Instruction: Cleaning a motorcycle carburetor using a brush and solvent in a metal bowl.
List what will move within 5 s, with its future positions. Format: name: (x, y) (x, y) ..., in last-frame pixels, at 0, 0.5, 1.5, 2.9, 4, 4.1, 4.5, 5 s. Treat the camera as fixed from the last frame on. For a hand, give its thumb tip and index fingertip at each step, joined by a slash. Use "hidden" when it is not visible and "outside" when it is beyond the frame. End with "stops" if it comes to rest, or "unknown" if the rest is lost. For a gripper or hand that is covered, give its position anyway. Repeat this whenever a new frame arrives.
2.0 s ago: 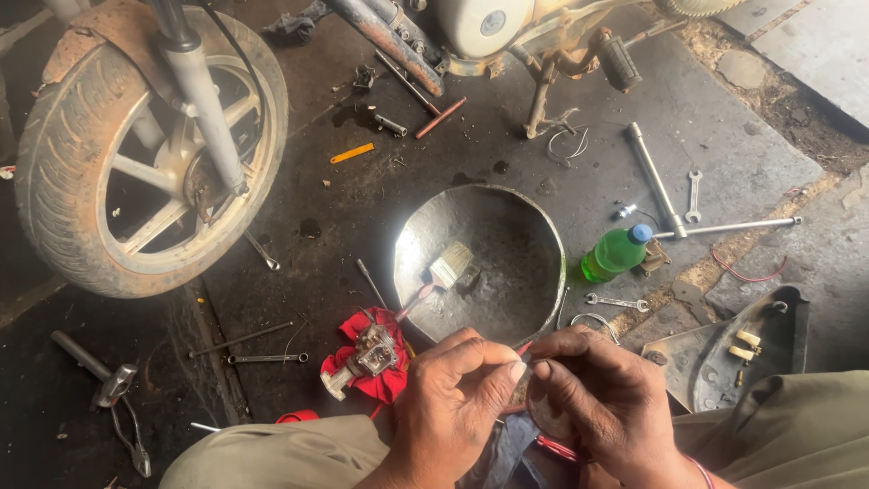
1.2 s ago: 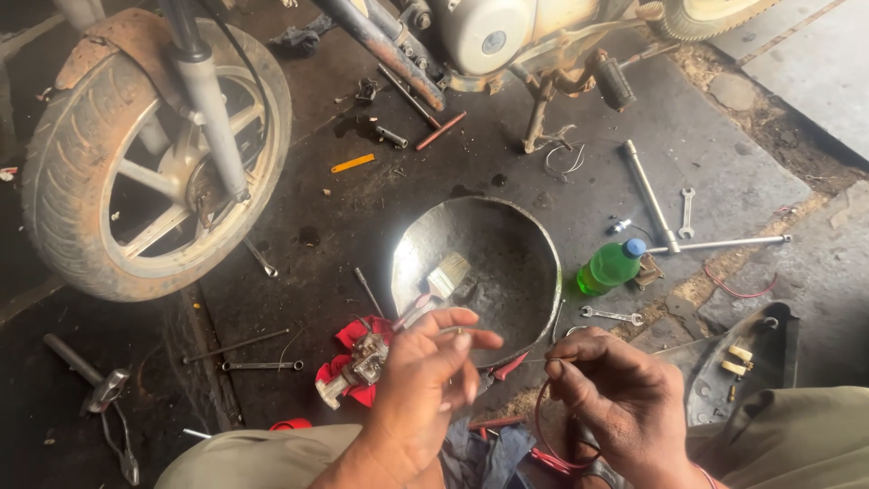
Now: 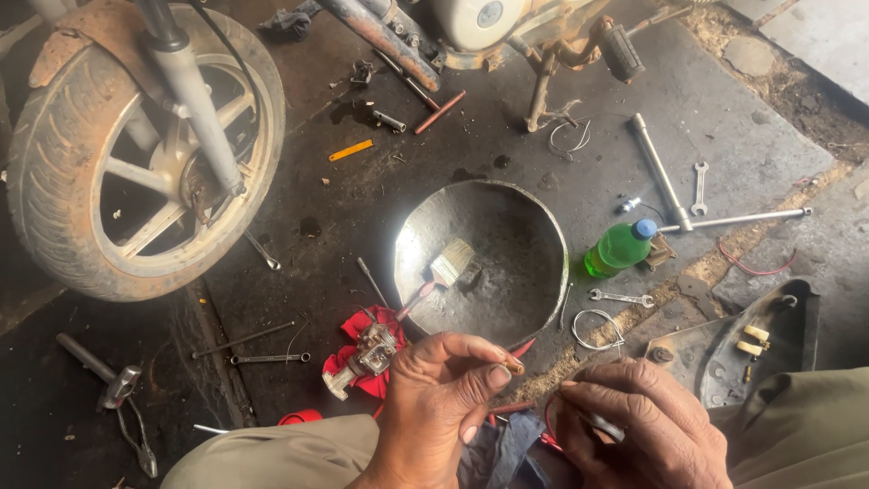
small brass carburetor jet: (513, 365) (516, 374) (516, 370) (523, 389) (521, 369) (528, 362) (524, 368) (523, 368)
thin red wire with white connector: (547, 418) hidden hidden (533, 430) (527, 428) (529, 428) (530, 423) (528, 410)
left hand: (501, 365)/(496, 360) (503, 369)/(503, 365) (509, 369)/(506, 363) (514, 377)/(512, 378) (528, 382)/(524, 365) (533, 391)/(523, 356) (524, 381)/(522, 353) (512, 359)/(493, 376)
right hand: (556, 394)/(573, 382) (551, 401)/(573, 381) (552, 397)/(559, 375) (542, 409)/(546, 388) (541, 383)/(536, 369) (545, 373)/(535, 365) (541, 376)/(531, 367) (537, 378)/(530, 371)

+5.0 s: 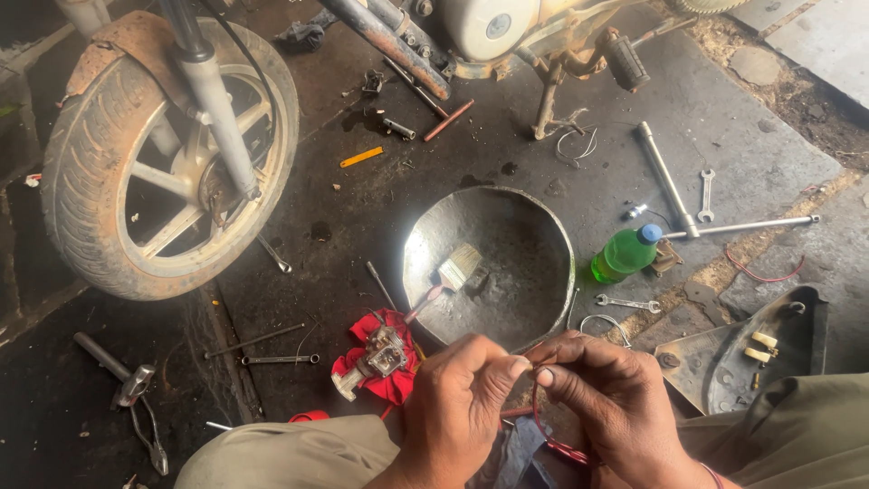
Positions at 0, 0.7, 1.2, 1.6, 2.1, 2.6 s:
small brass carburetor jet: (530, 365) hidden hidden hidden (497, 347) (485, 337)
left hand: (519, 356)/(500, 373) (515, 353)/(497, 377) (521, 357)/(506, 377) (519, 355)/(510, 369) (502, 357)/(501, 344) (483, 341)/(497, 327)
right hand: (544, 376)/(536, 369) (543, 378)/(534, 367) (542, 376)/(533, 364) (541, 376)/(532, 365) (555, 361)/(548, 350) (515, 390)/(514, 388)

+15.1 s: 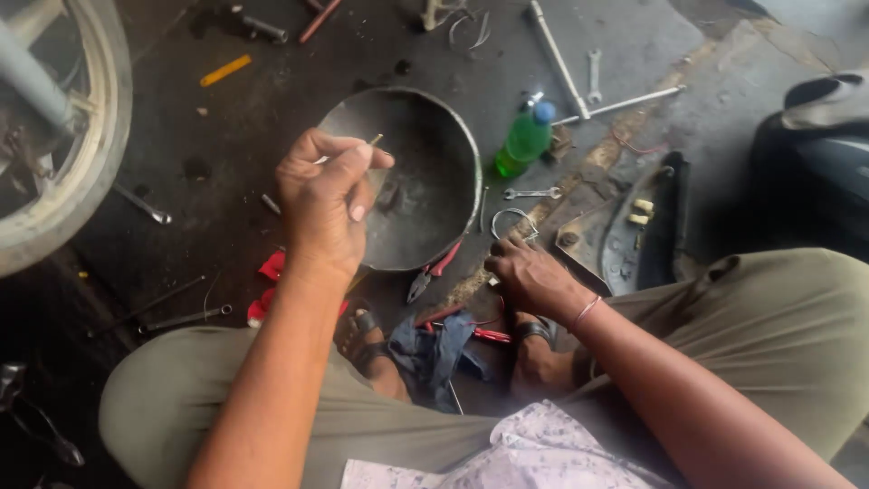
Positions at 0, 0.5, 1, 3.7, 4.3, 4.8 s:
green plastic bottle with blue cap: (524, 141) (273, 290) (340, 221) (409, 200) (451, 211) (428, 232)
small brass carburetor jet: (375, 140) hidden hidden (272, 233) (242, 221) hidden
right hand: (496, 290)/(489, 273) (286, 302)/(251, 291) (363, 235)/(366, 235) (476, 178)/(459, 162) (458, 184)/(441, 193) unknown

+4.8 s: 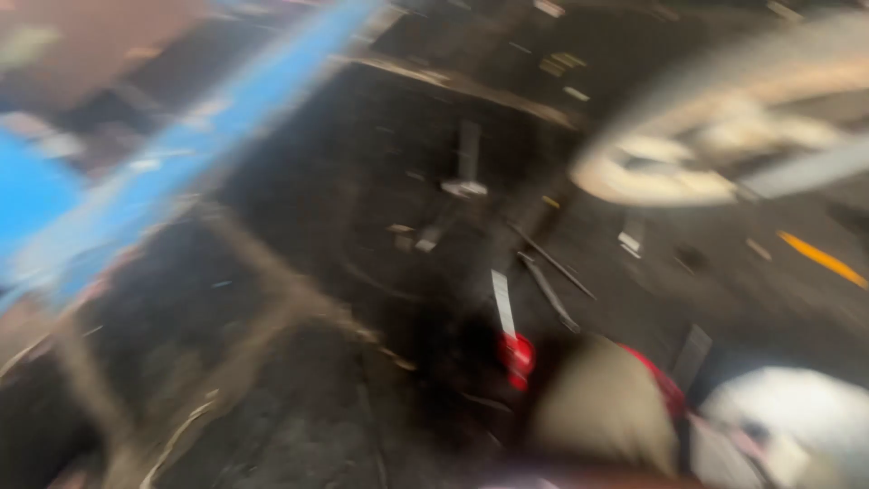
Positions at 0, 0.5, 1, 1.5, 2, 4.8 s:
left hand: (796, 350)/(800, 351) (816, 405)/(823, 413) outside outside outside (589, 385)/(597, 359)

